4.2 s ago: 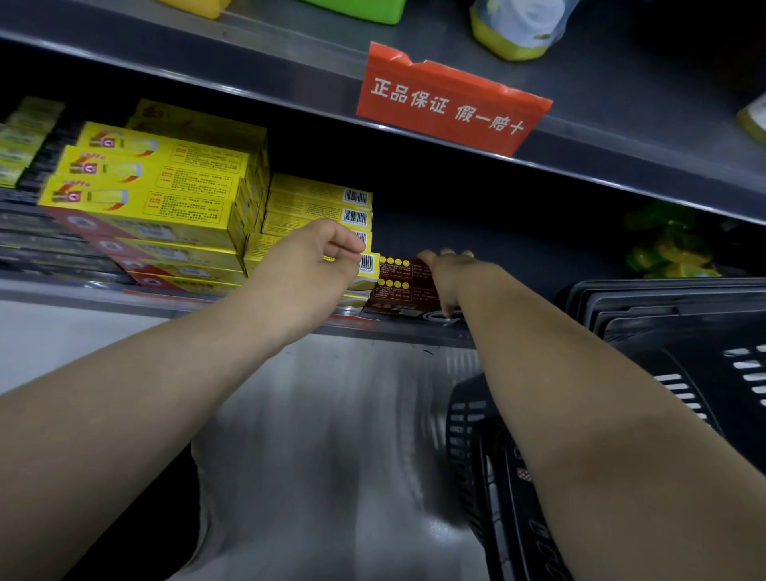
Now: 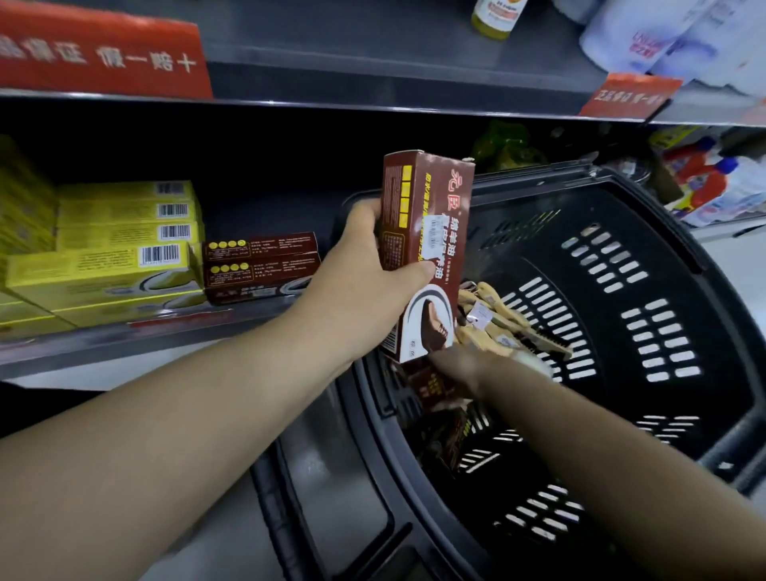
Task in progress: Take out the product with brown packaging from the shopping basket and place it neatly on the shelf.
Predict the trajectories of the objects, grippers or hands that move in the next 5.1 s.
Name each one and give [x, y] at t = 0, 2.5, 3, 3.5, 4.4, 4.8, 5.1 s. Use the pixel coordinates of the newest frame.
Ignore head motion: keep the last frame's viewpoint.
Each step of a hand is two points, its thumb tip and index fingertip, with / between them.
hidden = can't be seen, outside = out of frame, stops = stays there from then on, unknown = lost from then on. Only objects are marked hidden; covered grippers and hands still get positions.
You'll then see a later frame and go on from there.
brown shoe polish box: hidden [379, 294] [164, 168] [236, 209] [138, 198] [39, 186] [39, 186]
brown shoe polish box: [431, 383] [303, 235] [191, 243] [103, 249] [117, 237] [212, 206] [235, 174]
brown shoe polish box: [425, 254] [232, 235] [118, 252] [26, 265] [47, 263] [107, 265] [95, 254]
left hand: [437, 260]/[410, 206] [295, 214]/[277, 216] unknown
right hand: [407, 347]/[409, 367] [420, 328]/[375, 315] [230, 155]/[223, 173] [291, 205]/[270, 189] [125, 207]/[122, 225] [192, 176]/[194, 199] [253, 175]/[245, 144]

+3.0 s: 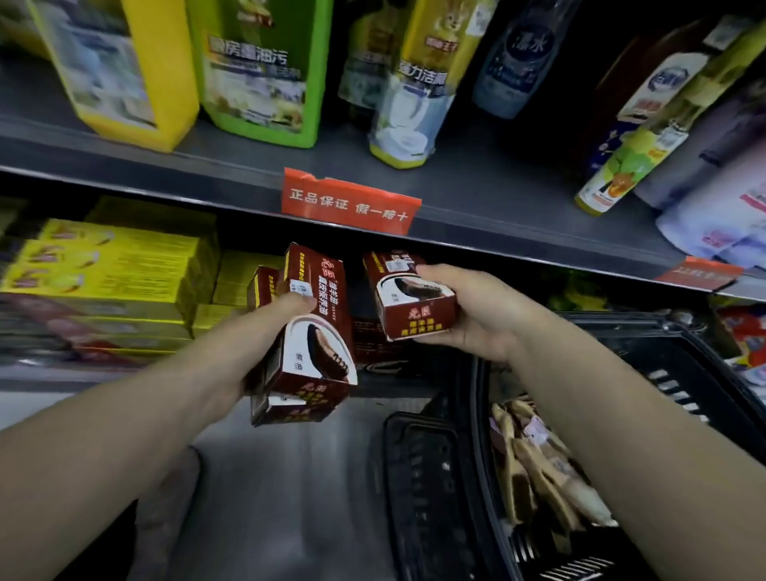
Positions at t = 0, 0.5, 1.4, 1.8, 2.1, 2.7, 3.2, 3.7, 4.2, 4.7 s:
brown shoe polish box: [409, 295] [368, 299] [369, 307] stops
brown shoe polish box: [363, 330] [284, 317] [297, 310] [366, 299] [364, 267] [346, 290] stops
brown shoe polish box: [315, 328] [237, 322] [251, 323] [284, 330] [277, 320] [287, 322] [318, 318] [377, 278] [342, 266] [341, 270]
right hand: [411, 274]/[401, 285] [399, 299]/[381, 280] [312, 290]/[305, 302] [361, 275]/[354, 291] [381, 272]/[377, 247] [364, 300]/[348, 278] [331, 271]/[322, 282] [375, 269]/[382, 255] [347, 262]/[350, 259] [361, 288]/[353, 275]

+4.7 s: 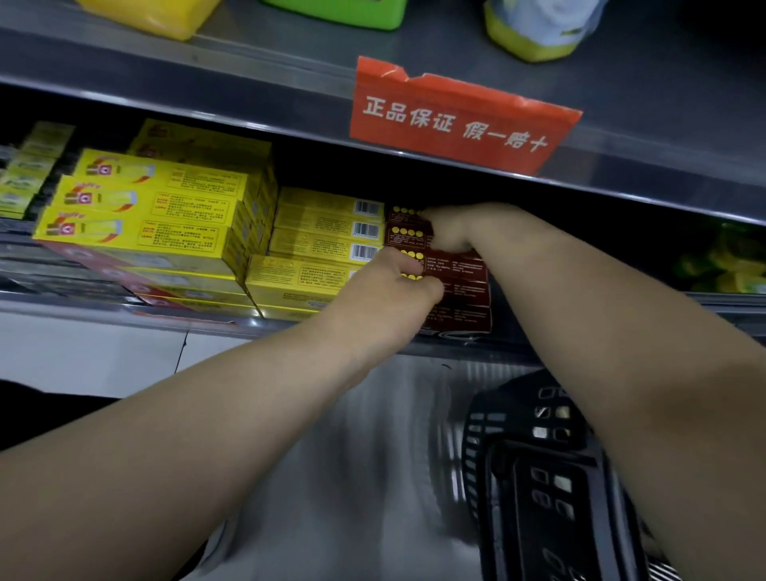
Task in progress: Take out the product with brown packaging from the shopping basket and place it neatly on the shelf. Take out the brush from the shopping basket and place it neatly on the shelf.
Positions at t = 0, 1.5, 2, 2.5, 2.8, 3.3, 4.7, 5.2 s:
brown shoe polish box: [409, 214] [435, 223] stops
wooden brush with olive bristles: hidden hidden [732, 509] [733, 428] [749, 442] [750, 414] [707, 391] [706, 402]
wooden brush with olive bristles: hidden hidden hidden hidden hidden outside [761, 393] [760, 428]
wooden brush with olive bristles: hidden hidden hidden hidden hidden hidden outside [529, 501]
left hand: [436, 273]/[430, 259] [725, 500]/[728, 497] [742, 497]/[732, 468] [715, 423]/[752, 446] [722, 432]/outside [751, 416]/[741, 455] [757, 452]/[739, 431] [722, 467]/[732, 451]
right hand: [434, 239]/[423, 221] [594, 473]/[608, 487] outside [659, 499]/[652, 457] [658, 513]/[659, 489] outside [718, 437]/[668, 397] [537, 512]/[537, 518]

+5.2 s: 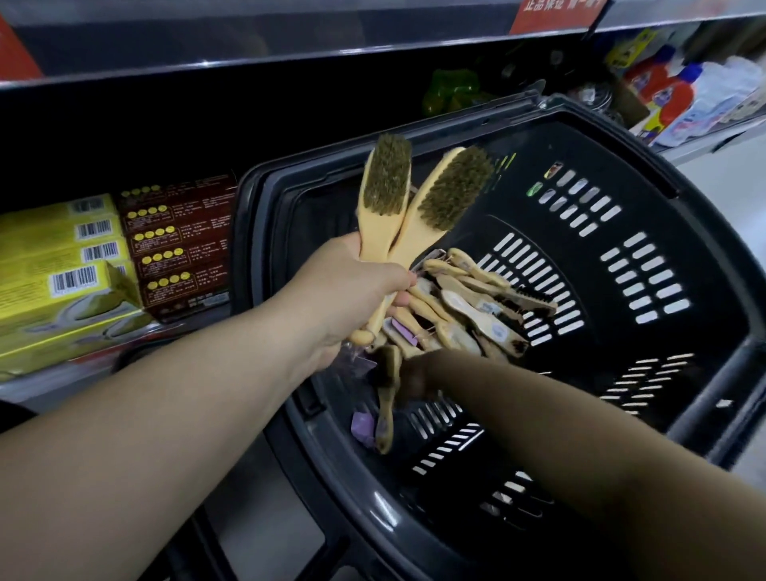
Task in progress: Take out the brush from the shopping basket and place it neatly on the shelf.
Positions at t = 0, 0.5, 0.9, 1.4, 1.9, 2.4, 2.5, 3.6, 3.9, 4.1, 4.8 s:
wooden brush with olive bristles: [379, 228] [367, 230] [361, 237] [361, 236] [388, 222] [400, 220] [394, 223] [371, 235] [397, 211] [408, 207] [482, 171]
wooden brush with olive bristles: [423, 228] [415, 231] [407, 230] [396, 236] [422, 223] [437, 208] [432, 210] [412, 227] [434, 205] [441, 204] [517, 166]
wooden brush with olive bristles: [387, 393] [378, 420] [452, 271] [431, 257] [457, 236] [481, 208] [480, 209] [479, 217] [491, 199] [489, 191] [582, 154]
slim wooden brush with black bristles: [521, 298] [521, 298] [521, 298] [521, 298] [521, 298] [521, 298] [521, 298] [521, 298] [521, 298] [521, 298] [579, 255]
left hand: [415, 275]/[416, 258] [405, 272]/[409, 268] [410, 272]/[416, 272] [420, 304]/[410, 291] [445, 282]/[442, 270] [470, 270]/[477, 256] [471, 258]/[463, 250] [476, 280]/[456, 271] [487, 262]/[469, 251] [489, 252]/[471, 236] [556, 224]/[537, 209]
right hand: [398, 398]/[406, 403] [373, 386]/[375, 389] [457, 280]/[431, 274] [446, 322]/[435, 300] [453, 321]/[457, 313] [534, 288]/[503, 283] [530, 295]/[500, 291] [496, 245]/[490, 296] [500, 290]/[511, 293] [492, 316]/[499, 302] [602, 253]/[600, 219]

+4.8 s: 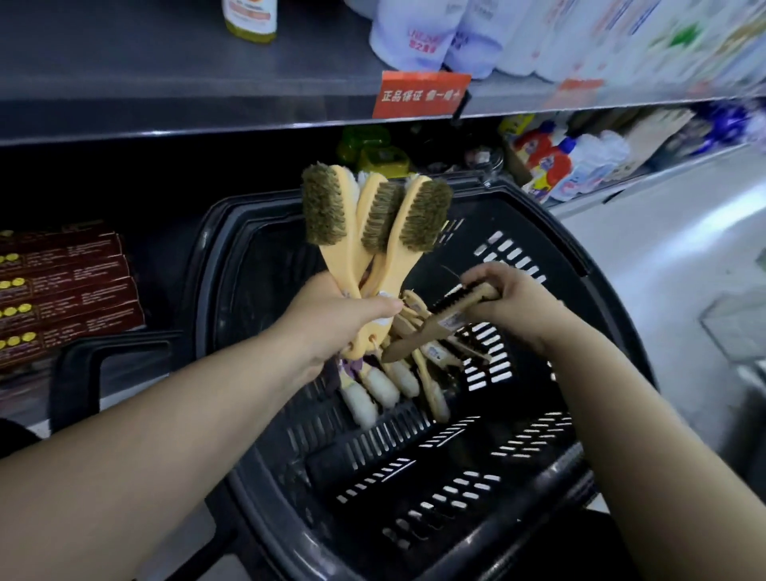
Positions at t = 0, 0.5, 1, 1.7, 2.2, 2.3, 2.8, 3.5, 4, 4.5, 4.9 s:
wooden brush with olive bristles: [336, 249] [119, 270] outside outside outside outside outside outside outside outside outside
wooden brush with olive bristles: [369, 246] [197, 242] outside outside outside outside outside outside outside outside outside
wooden brush with olive bristles: [405, 249] [239, 240] outside outside outside outside outside outside [106, 260] [183, 270] [123, 271]
wooden brush with olive bristles: hidden hidden hidden hidden hidden hidden hidden hidden outside outside [4, 284]
slim wooden brush with black bristles: [440, 321] [372, 237] [145, 254] [111, 296] [185, 317] [168, 279] [149, 278] [81, 266] [58, 279] stops
left hand: [401, 302]/[391, 284] [245, 345]/[269, 297] [6, 373]/[2, 366] outside [2, 350]/outside outside outside [34, 333]/[3, 336] [2, 342]/outside [11, 334]/[5, 332] [38, 331]/[30, 323]
right hand: [461, 319]/[458, 289] [417, 162]/[424, 165] [120, 138]/[140, 174] [97, 317]/[124, 310] [168, 327]/[181, 334] [151, 285]/[170, 286] [161, 301]/[166, 290] [77, 270]/[60, 278] [121, 279]/[100, 293] [195, 299]/[191, 290] [47, 291]/[36, 317]

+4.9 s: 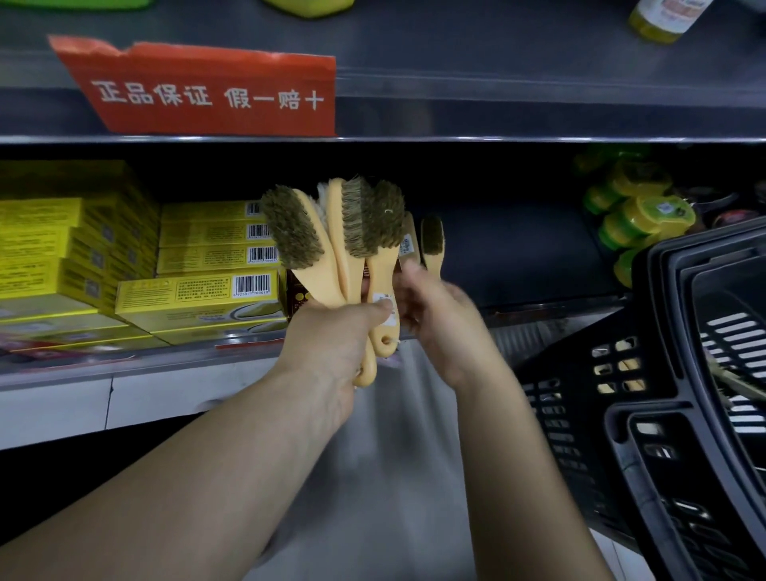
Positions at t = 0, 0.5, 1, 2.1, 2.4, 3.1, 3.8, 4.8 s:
wooden brush with olive bristles: [314, 270] [315, 281] [333, 275] [349, 271] [360, 276] [376, 278] [466, 246] [561, 253]
wooden brush with olive bristles: [349, 258] [357, 279] [373, 274] [480, 264] [486, 263] [477, 259] [496, 241] [496, 241]
wooden brush with olive bristles: [384, 258] [478, 259] [452, 259] [461, 253] stops
left hand: [389, 303]/[379, 293] [378, 299]/[380, 303] [387, 294]/[383, 294] [352, 277]/[381, 281] [364, 282]/[396, 289] [387, 290]/[403, 284] [410, 284]/[416, 279] [565, 282]/[587, 273]
right hand: [396, 268]/[373, 287] [469, 282]/[456, 280] [455, 282]/[444, 282] [485, 291]/[477, 289] [485, 288]/[478, 285] [478, 287]/[481, 288] [458, 282]/[448, 273] [527, 291]/[540, 257]

